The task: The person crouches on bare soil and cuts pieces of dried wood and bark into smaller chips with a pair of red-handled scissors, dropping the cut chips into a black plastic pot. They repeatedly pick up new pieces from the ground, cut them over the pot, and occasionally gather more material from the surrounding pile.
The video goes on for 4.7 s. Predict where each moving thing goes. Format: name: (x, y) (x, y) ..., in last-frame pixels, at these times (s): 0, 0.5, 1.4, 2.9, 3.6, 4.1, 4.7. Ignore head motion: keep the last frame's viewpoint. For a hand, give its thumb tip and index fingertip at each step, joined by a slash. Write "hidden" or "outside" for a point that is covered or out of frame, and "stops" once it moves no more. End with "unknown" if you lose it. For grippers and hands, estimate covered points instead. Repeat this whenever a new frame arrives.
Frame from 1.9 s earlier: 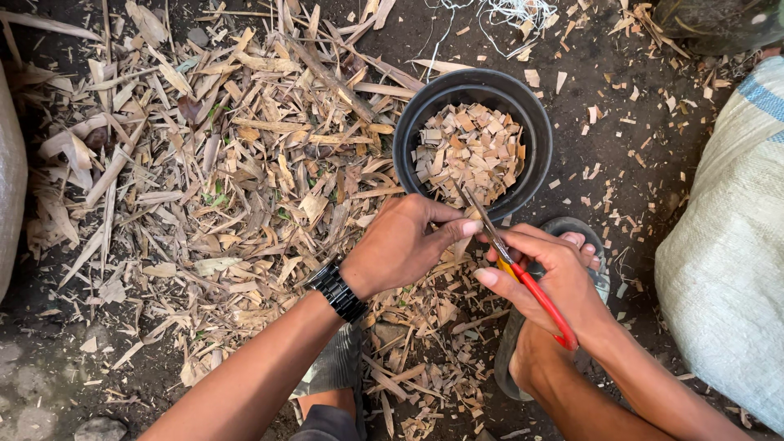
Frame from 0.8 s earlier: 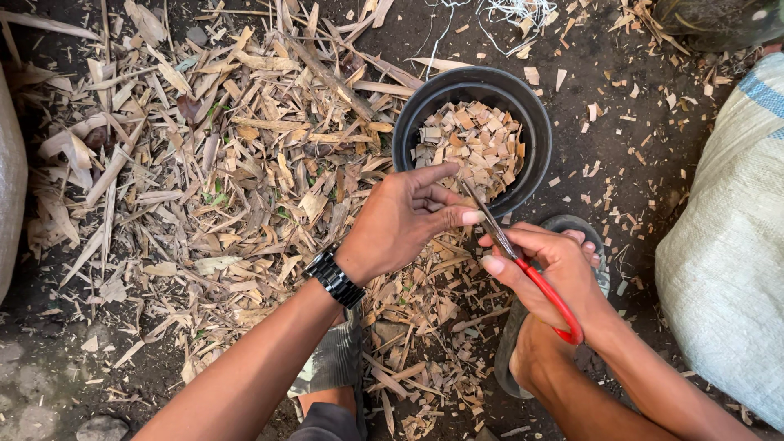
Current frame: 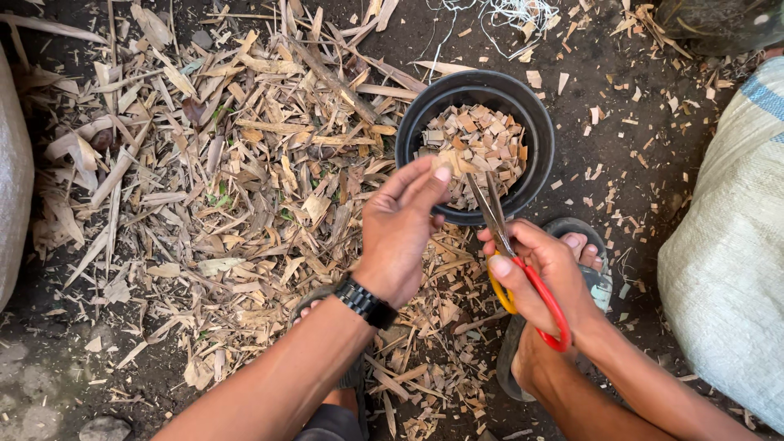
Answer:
scissors with red and yellow handles: (506, 251) (509, 250) (507, 246) (517, 239) stops
small tan bark piece: (453, 164) (472, 181) (472, 185) hidden hidden hidden hidden
thick brown stick: (332, 82) (332, 82) (332, 82) (324, 65) (115, 31) stops
bunch of dried bark strips: hidden hidden hidden hidden hidden (326, 90) (257, 122)
left hand: (444, 178)/(440, 164) (460, 193)/(455, 180) (458, 190)/(464, 178) (374, 122)/(360, 113) (252, 68)/(255, 21) (328, 86)/(331, 75) (271, 101)/(281, 112)
right hand: (492, 259)/(482, 239) (489, 254)/(484, 232) (487, 253)/(482, 231) (496, 244)/(490, 221) (499, 249)/(494, 226) stops

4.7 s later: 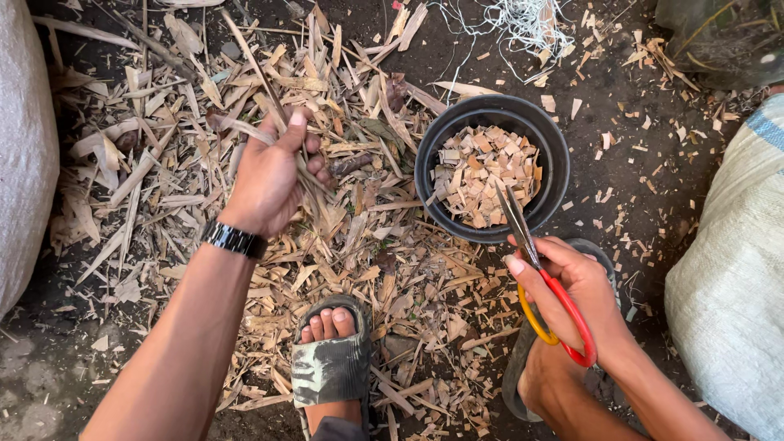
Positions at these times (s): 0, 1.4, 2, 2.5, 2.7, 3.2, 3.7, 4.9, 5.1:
scissors with red and yellow handles: (534, 261) (533, 262) (533, 263) (536, 260) (542, 267) (512, 288) (513, 279) (529, 273) (532, 271)
bunch of dried bark strips: (284, 132) (322, 101) (351, 86) (351, 63) (331, 66) (391, 165) (485, 225) (480, 213) (478, 212)
left hand: (300, 113)/(308, 124) (299, 117)/(314, 93) (335, 89)/(353, 74) (326, 76)/(339, 56) (330, 90)/(336, 90) (397, 164)/(407, 186) (467, 267)/(465, 292) (494, 263)/(495, 280) (498, 263)/(500, 280)
right hand: (513, 269)/(507, 244) (512, 268)/(506, 245) (514, 270)/(508, 248) (514, 269)/(508, 246) (517, 284)/(515, 249) (493, 311)/(482, 288) (495, 299)/(491, 271) (506, 294)/(504, 266) (508, 292)/(505, 272)

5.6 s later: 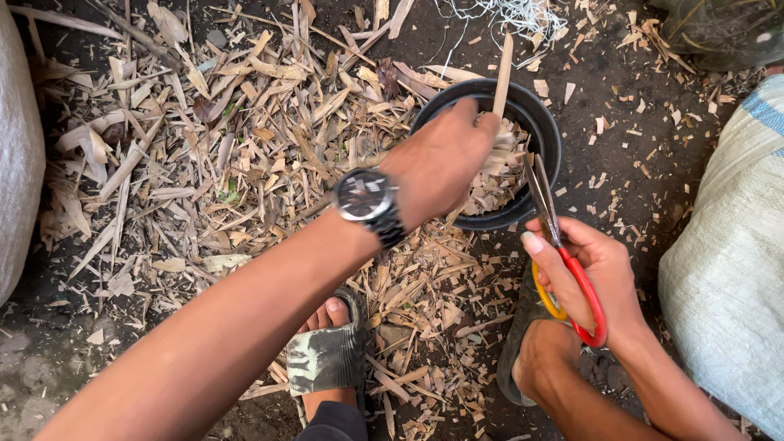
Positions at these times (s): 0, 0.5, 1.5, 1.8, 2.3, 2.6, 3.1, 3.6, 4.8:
scissors with red and yellow handles: (555, 241) (552, 242) (516, 244) (520, 240) (507, 245) (499, 249) (508, 240) (503, 247) (515, 230)
bunch of dried bark strips: (492, 159) (492, 152) (476, 196) (475, 191) (466, 173) (474, 174) (486, 186) (462, 162) (478, 189)
left hand: (465, 161)/(480, 139) (475, 132)/(474, 120) (445, 185)/(441, 179) (440, 178)/(437, 170) (443, 188)/(444, 173) (442, 188)/(440, 174) (458, 195)/(451, 183) (436, 162)/(431, 158) (448, 199)/(471, 172)
right hand: (529, 245)/(526, 234) (526, 246)/(523, 235) (494, 248)/(497, 235) (496, 249)/(504, 234) (474, 265)/(496, 240) (468, 277)/(490, 247) (479, 244)/(491, 242) (472, 256)/(483, 240) (497, 221)/(494, 250)

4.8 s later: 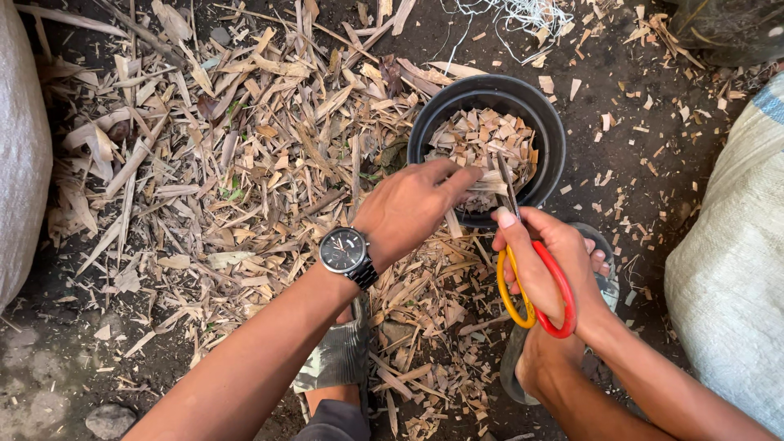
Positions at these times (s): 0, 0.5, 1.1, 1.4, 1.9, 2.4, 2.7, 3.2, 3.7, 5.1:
scissors with red and yellow handles: (518, 228) (517, 239) (521, 240) (524, 242) (524, 240) (526, 243) (519, 246) (518, 242) (521, 243) (527, 246)
bunch of dried bark strips: (481, 186) (471, 183) (470, 199) (467, 180) (462, 178) (475, 209) (473, 188) (472, 180) (477, 182) (479, 200)
left hand: (451, 196)/(474, 170) (467, 194)/(473, 206) (465, 211)/(479, 214) (471, 188)/(481, 197) (463, 190)/(477, 196) (472, 216)/(475, 230) (467, 200)/(474, 215) (471, 196)/(478, 203) (467, 188)/(476, 206) (475, 207)/(482, 219)
right hand: (501, 218)/(497, 248) (490, 242)/(492, 227) (495, 239)/(493, 228) (496, 245)/(493, 226) (495, 244)/(494, 229) (498, 242)/(499, 234) (493, 258)/(496, 243) (493, 253)/(495, 235) (495, 251)/(493, 230) (501, 256)/(501, 237)

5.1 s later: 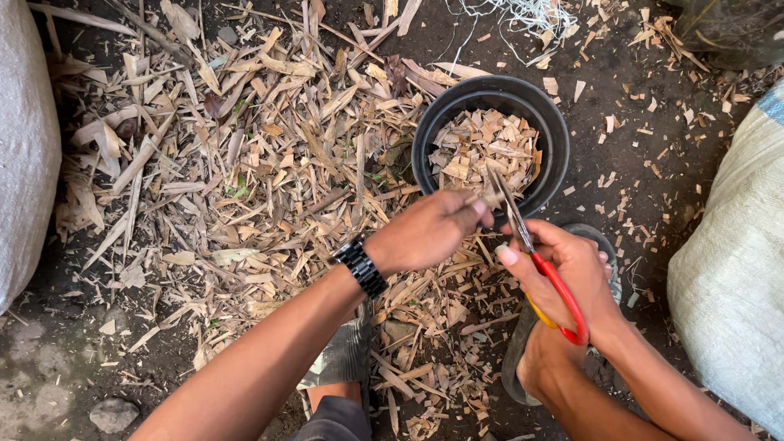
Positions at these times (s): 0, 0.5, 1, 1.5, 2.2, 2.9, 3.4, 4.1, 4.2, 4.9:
bunch of dried bark strips: (483, 200) (473, 197) (490, 224) (472, 190) (486, 223) (498, 194) (486, 180) (494, 190) (498, 197) (499, 206)
left hand: (479, 206)/(485, 219) (481, 205)/(486, 217) (490, 230)/(494, 240) (462, 182)/(459, 202) (499, 217)/(497, 245) (485, 200)/(489, 196) (471, 190)/(480, 172) (484, 195)/(493, 184) (488, 205)/(495, 197) (487, 211)/(494, 201)

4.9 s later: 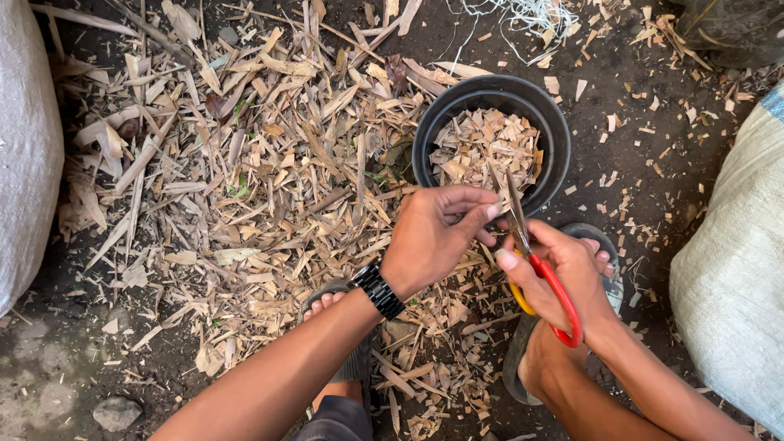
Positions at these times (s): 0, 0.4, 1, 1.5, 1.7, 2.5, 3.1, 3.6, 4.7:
scissors with red and yellow handles: (524, 247) (538, 249) (561, 298) (545, 281) (549, 276) (583, 246) (529, 235) stops
narrow tan wood strips: (361, 162) (341, 145) (315, 124) (343, 133) (333, 126) (427, 141) (475, 182) (490, 203) (485, 207)
left hand: (488, 210)/(495, 200) (410, 158)/(407, 135) (322, 165)/(320, 162) (340, 168)/(328, 155) (335, 155)/(327, 152) (417, 178)/(410, 158) (454, 212)/(456, 179) (465, 236)/(473, 204) (474, 220)/(483, 199)
right hand: (501, 260)/(499, 238) (503, 260)/(516, 227) (538, 322)/(555, 272) (552, 315)/(562, 267) (554, 313)/(567, 271) (597, 280)/(562, 255) (541, 260)/(526, 230) (538, 254)/(516, 232) (532, 255)/(513, 231)

